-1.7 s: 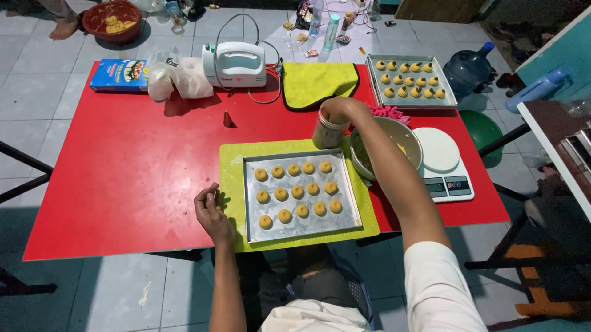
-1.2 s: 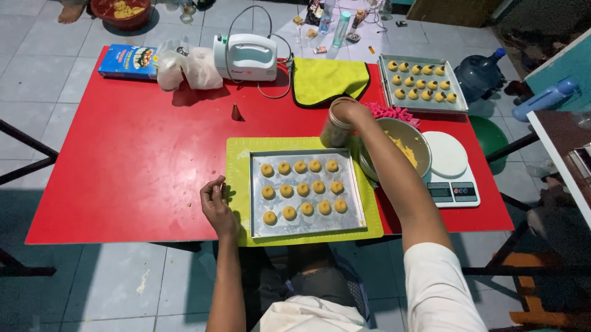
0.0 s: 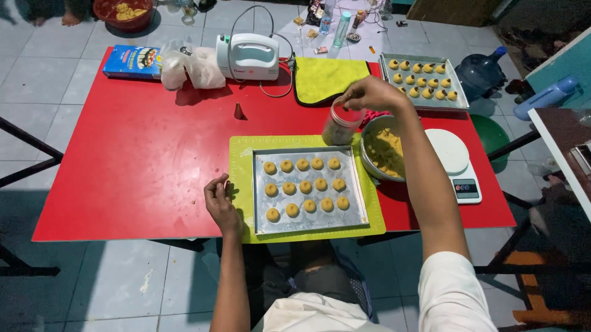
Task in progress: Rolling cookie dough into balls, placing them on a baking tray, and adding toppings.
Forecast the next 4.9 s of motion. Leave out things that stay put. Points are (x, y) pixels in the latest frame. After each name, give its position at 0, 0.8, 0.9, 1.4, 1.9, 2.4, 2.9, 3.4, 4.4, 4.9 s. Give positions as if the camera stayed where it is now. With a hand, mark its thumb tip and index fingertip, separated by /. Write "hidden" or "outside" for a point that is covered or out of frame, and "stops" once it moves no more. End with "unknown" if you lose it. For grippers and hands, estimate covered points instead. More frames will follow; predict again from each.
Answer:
dark topping piece: (334, 103) (267, 163) stops
dark topping piece: hidden hidden hidden (277, 151) (286, 163) stops
right hand: (345, 106)/(340, 103) (269, 162)/(264, 157) (269, 164)/(264, 159) (280, 152)/(273, 151) (290, 163)/(286, 161) (293, 153)/(290, 149) (346, 118)/(344, 117) (328, 118)/(326, 118) (345, 120)/(343, 119) (349, 105)/(346, 101)

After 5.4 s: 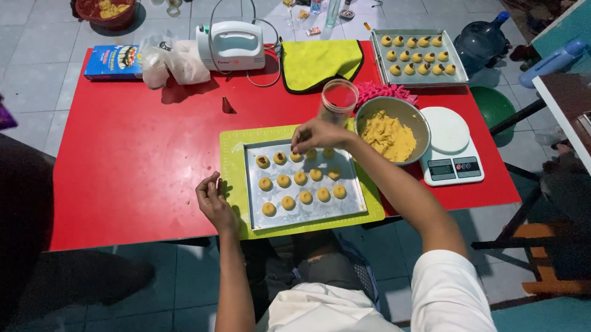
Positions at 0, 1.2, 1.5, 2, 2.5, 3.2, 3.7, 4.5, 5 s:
right hand: (295, 156)/(292, 148) (314, 156)/(310, 154) (315, 157)/(312, 153) (314, 153)/(310, 146) (329, 149)/(325, 145) (329, 148)/(329, 141) (337, 108)/(334, 107) (336, 111)/(336, 110) (331, 113)/(330, 114)

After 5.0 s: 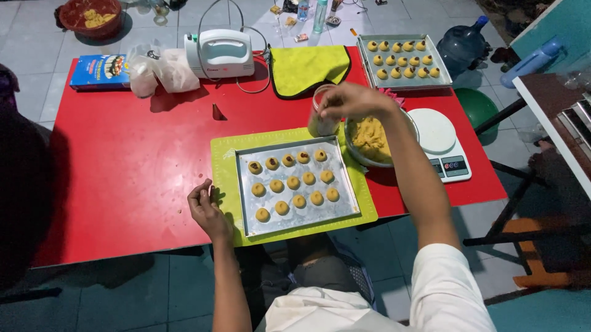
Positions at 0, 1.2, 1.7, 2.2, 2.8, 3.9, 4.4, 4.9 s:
dark topping piece: (320, 113) (327, 173) stops
dark topping piece: hidden hidden hidden hidden hidden (312, 148) (309, 175) (310, 177)
right hand: (321, 117)/(321, 118) (327, 176)/(329, 175) (328, 174)/(329, 174) (329, 163)/(329, 162) (334, 106)/(330, 100) (317, 155)/(310, 152) (310, 177)/(310, 173) (313, 176)/(311, 175)

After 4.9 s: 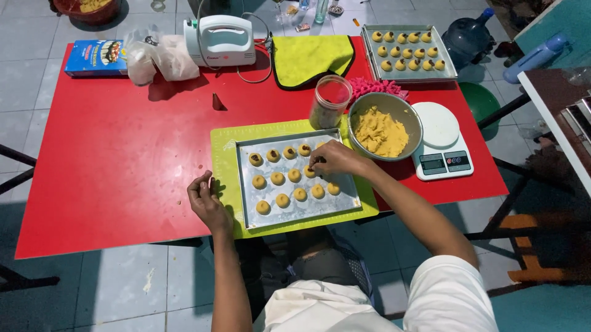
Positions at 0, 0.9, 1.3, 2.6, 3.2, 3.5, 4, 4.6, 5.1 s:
right hand: (314, 169)/(311, 168) (325, 181)/(325, 178) (324, 175)/(326, 173) (321, 147)/(324, 145) (330, 98)/(327, 99) (327, 96)/(327, 98) (333, 77)/(324, 70) (333, 101)/(332, 99) (341, 82)/(336, 77)

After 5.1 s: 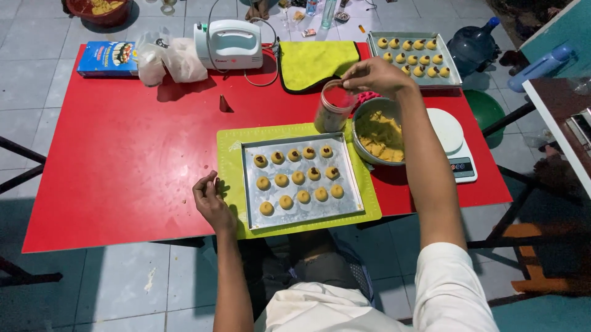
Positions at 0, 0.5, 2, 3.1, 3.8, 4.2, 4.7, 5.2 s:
dark topping piece: (343, 83) (298, 139) (280, 180) stops
right hand: (346, 87)/(342, 82) (303, 141)/(297, 134) (300, 176)/(295, 172) (301, 175)/(297, 172) (260, 182)/(257, 181) (264, 181)/(259, 175) (302, 174)/(297, 171) (324, 194)/(321, 191)

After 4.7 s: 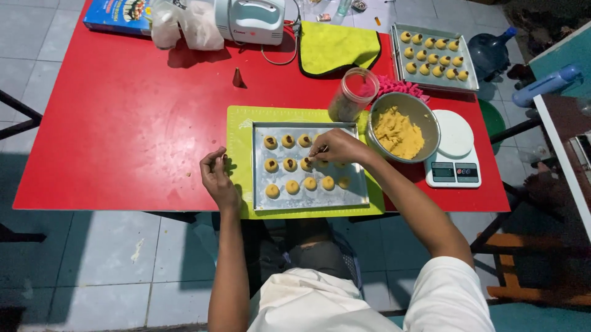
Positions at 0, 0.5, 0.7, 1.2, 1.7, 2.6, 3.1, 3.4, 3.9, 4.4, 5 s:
dark topping piece: hidden hidden hidden hidden hidden hidden hidden hidden hidden (366, 91) (349, 179)
right hand: (315, 160)/(310, 157) (334, 183)/(331, 180) (335, 181)/(330, 176) (311, 160)/(308, 157) (320, 163)/(322, 158) (362, 100)/(354, 98) (345, 99)/(342, 99) (346, 99)/(345, 100) (353, 97)/(355, 97) (371, 95)/(364, 88) (349, 182)/(346, 178)

